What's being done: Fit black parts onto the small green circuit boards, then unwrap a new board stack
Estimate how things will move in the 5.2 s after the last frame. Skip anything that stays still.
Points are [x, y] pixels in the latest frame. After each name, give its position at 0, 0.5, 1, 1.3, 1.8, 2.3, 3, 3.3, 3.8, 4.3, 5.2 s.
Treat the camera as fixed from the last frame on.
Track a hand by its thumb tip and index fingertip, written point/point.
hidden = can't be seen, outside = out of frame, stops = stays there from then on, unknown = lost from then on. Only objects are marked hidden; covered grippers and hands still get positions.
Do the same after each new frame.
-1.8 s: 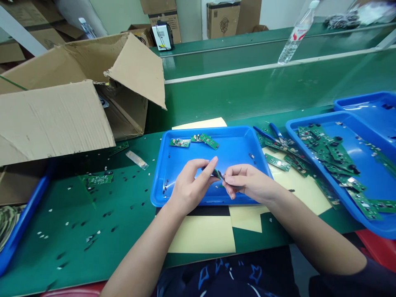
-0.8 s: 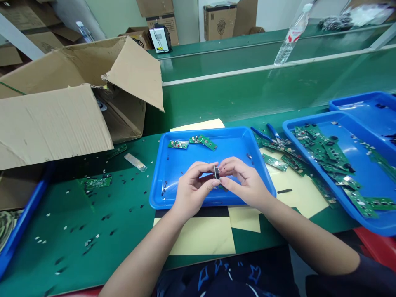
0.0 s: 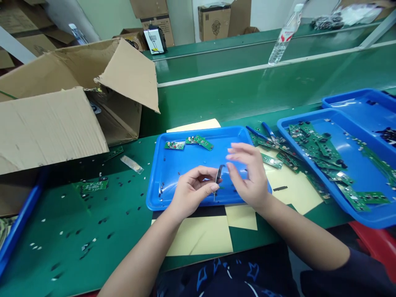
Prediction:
small green circuit board: [217, 181] [217, 178] [208, 173] [209, 174] [213, 178] [196, 171] [229, 179] [322, 149] hidden hidden hidden
black adhesive strip: [221, 169] [223, 166] [219, 174] [217, 175] [218, 179] [217, 166] [233, 144] [251, 170] [275, 203] hidden hidden
yellow backing sheet with black strips: [199, 231] [199, 231] [199, 231] [199, 231] [199, 231] [199, 231] [199, 231] [199, 231] [199, 231] [199, 236] [214, 248]
left hand: [220, 186]/[219, 175] [220, 189]/[220, 174] [211, 178]/[210, 168] [210, 178]/[211, 169] [217, 181]/[217, 168] [195, 166]/[196, 155] [221, 180]/[221, 170] [217, 175]/[219, 167] [198, 170]/[199, 161] [172, 231]/[156, 214] [183, 249]/[187, 247]
right hand: [231, 166]/[231, 160] [223, 171]/[228, 175] [225, 167]/[223, 173] [217, 178]/[222, 183] [215, 177]/[221, 181] [220, 173]/[220, 170] [243, 165]/[240, 147] [340, 147]/[351, 132] [280, 205]/[281, 208] [283, 209]/[296, 212] [182, 238]/[184, 242]

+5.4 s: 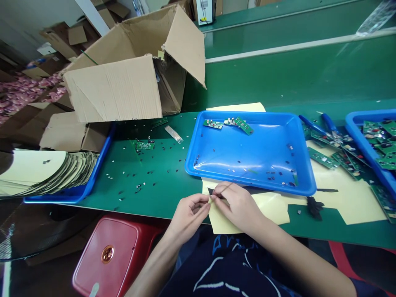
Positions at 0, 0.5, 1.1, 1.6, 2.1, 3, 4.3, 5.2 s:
small green circuit board: [321, 158] [321, 158] [321, 158] [321, 158] [332, 143] [241, 164] [247, 165] [246, 154]
black adhesive strip: hidden [229, 189] [384, 197] [385, 199] outside [252, 151] [258, 151] [267, 146]
yellow backing sheet with black strips: [236, 214] [227, 208] [218, 198] [230, 201] stops
left hand: [212, 205]/[215, 204] [198, 192]/[194, 203] [190, 180]/[186, 187] [308, 156]/[305, 151] [316, 145]/[319, 144] [245, 153]/[255, 155] [256, 151]/[256, 156] [255, 163]/[256, 149]
right hand: [216, 194]/[214, 200] [250, 189]/[247, 193] outside outside/[385, 171] outside [255, 157]/[243, 138] [264, 151]/[259, 154] [263, 155]/[263, 158]

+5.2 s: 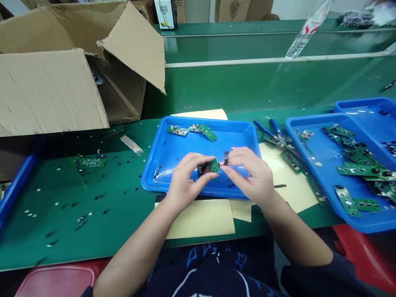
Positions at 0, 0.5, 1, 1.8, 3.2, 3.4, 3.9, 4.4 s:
small green circuit board: [209, 167] [200, 171] [210, 169] [205, 168] [213, 170] [214, 172] [219, 173] [207, 167]
black adhesive strip: [226, 158] [237, 156] [230, 192] [224, 183] [215, 154] [222, 168] [225, 151] [221, 158]
left hand: [218, 176]/[217, 161] [201, 174]/[207, 171] [207, 172]/[214, 165] [213, 180]/[210, 161] [213, 180]/[217, 162] [215, 183]/[221, 166] [219, 186]/[225, 168] [211, 175]/[213, 161]
right hand: [223, 168]/[223, 172] [305, 139]/[312, 125] [219, 176]/[219, 183] [218, 167]/[213, 174] [233, 161]/[229, 159] [222, 165]/[225, 172] [226, 165]/[229, 168] [227, 178]/[225, 176]

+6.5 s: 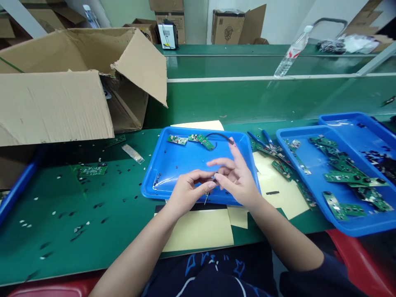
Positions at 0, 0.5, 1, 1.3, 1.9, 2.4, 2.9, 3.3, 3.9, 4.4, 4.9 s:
small green circuit board: hidden hidden hidden [289, 156] [208, 169] [190, 171] [196, 180] [204, 182] [209, 181] [201, 181] [209, 180]
black adhesive strip: [215, 134] [309, 118] [274, 137] [307, 118] [214, 145] [208, 173] [215, 174] [218, 173] [215, 178] [219, 173] [214, 178]
left hand: [216, 183]/[216, 177] [216, 177]/[216, 172] [219, 184]/[220, 179] [218, 183]/[221, 179] [197, 168]/[195, 171] [205, 172]/[201, 167] [212, 181]/[202, 190] [210, 175]/[215, 174] [211, 181]/[222, 182] [204, 171]/[213, 173] [209, 181]/[220, 174]
right hand: [219, 174]/[230, 139] [304, 153]/[324, 120] [282, 158]/[289, 134] [291, 152]/[322, 126] [219, 172]/[232, 144] [223, 179]/[218, 173] [220, 175]/[217, 158] [226, 169]/[226, 173] [215, 182]/[215, 187] [218, 181]/[220, 175] [216, 181]/[216, 187]

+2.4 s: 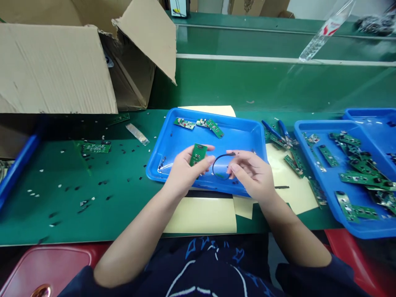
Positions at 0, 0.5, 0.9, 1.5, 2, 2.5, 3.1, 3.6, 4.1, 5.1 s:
small green circuit board: [198, 156] [204, 165] [212, 168] [216, 169] [209, 168] [216, 167] [214, 164] [198, 161] [204, 167] [215, 174]
black adhesive strip: [218, 159] [225, 161] [228, 160] [223, 166] [229, 161] [223, 166] [221, 164] [214, 164] [220, 175] [222, 166]
left hand: [214, 157]/[210, 152] [223, 168]/[210, 176] [220, 161]/[225, 161] [219, 169]/[230, 171] [214, 157]/[222, 160] [217, 168]/[228, 162] [216, 162]/[224, 166] [196, 148]/[207, 145] [207, 155]/[216, 151] [217, 166]/[227, 159]
right hand: [233, 167]/[229, 160] [229, 163]/[228, 145] [238, 157]/[237, 161] [224, 169]/[222, 175] [226, 169]/[229, 163] [224, 169]/[224, 175] [223, 170]/[221, 166] [223, 176]/[218, 152] [247, 152]/[244, 147] [224, 170]/[224, 176]

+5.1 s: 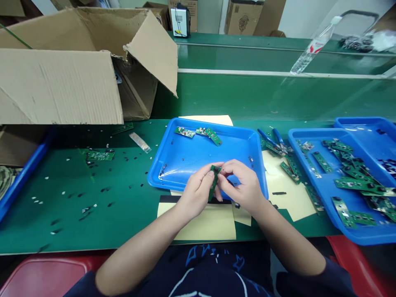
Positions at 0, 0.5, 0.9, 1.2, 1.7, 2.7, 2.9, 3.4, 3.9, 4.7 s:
small green circuit board: [214, 180] [215, 179] [213, 176] [211, 173] [214, 168] [217, 172] [206, 160] [216, 171] [217, 171] [218, 167]
black adhesive strip: [221, 172] [221, 172] [220, 165] [223, 165] [230, 154] [229, 160] [232, 170] [239, 200] [249, 202] [227, 192]
left hand: [216, 172]/[225, 165] [217, 172]/[226, 166] [216, 168]/[226, 171] [213, 166]/[221, 167] [216, 172]/[224, 168] [222, 180]/[226, 165] [210, 167]/[214, 153] [212, 174]/[228, 170] [221, 179]/[222, 165] [222, 177]/[215, 166]
right hand: [223, 176]/[223, 182] [222, 176]/[221, 180] [223, 173]/[221, 169] [229, 168]/[224, 159] [252, 161]/[253, 149] [233, 173]/[231, 177] [247, 194]/[242, 198] [233, 173]/[231, 184] [225, 177]/[230, 188] [222, 177]/[221, 177]

